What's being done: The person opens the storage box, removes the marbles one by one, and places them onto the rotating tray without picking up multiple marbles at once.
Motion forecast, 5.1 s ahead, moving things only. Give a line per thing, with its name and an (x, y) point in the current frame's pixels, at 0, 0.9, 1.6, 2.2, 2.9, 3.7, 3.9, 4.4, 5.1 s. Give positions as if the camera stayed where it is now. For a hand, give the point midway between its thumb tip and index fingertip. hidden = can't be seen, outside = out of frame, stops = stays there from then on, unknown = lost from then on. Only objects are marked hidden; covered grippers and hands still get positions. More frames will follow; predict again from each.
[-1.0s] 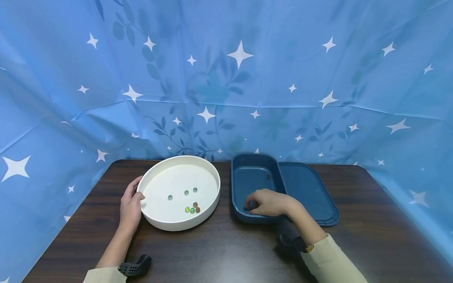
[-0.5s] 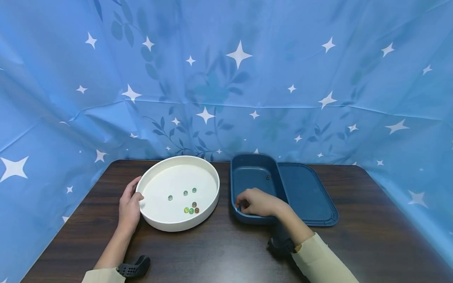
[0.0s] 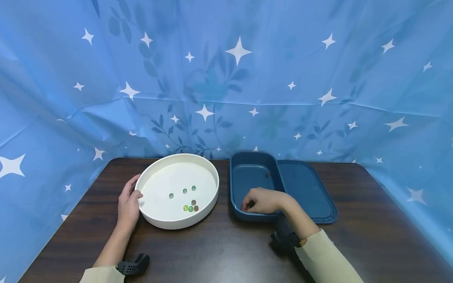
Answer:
yellow-green glass marble: hidden (243, 202) (238, 185) (208, 177) (186, 182) stops
right hand: (248, 215) (247, 204) (239, 187) (210, 181) (189, 184) (189, 180) (202, 172) (249, 167) (262, 172)

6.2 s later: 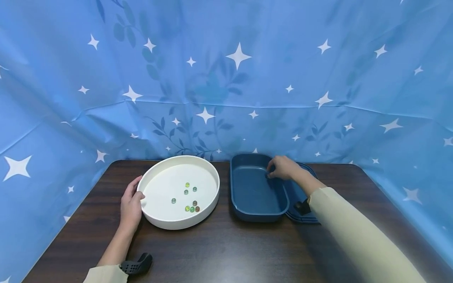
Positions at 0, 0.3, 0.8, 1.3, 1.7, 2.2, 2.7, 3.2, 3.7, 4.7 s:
clear brownish glass marble: (268, 176) (268, 176) (267, 176) (266, 175) (265, 169) (251, 163) (224, 170) (203, 173) (192, 173) (176, 189)
right hand: (271, 175) (272, 176) (271, 177) (269, 176) (269, 169) (256, 165) (228, 172) (205, 175) (194, 175) (180, 191)

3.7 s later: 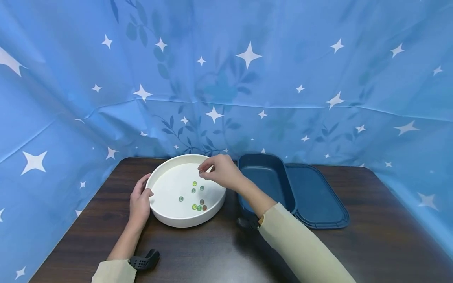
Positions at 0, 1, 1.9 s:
clear brownish glass marble: (200, 172) (184, 188) (185, 191)
right hand: (202, 174) (188, 190) (186, 184)

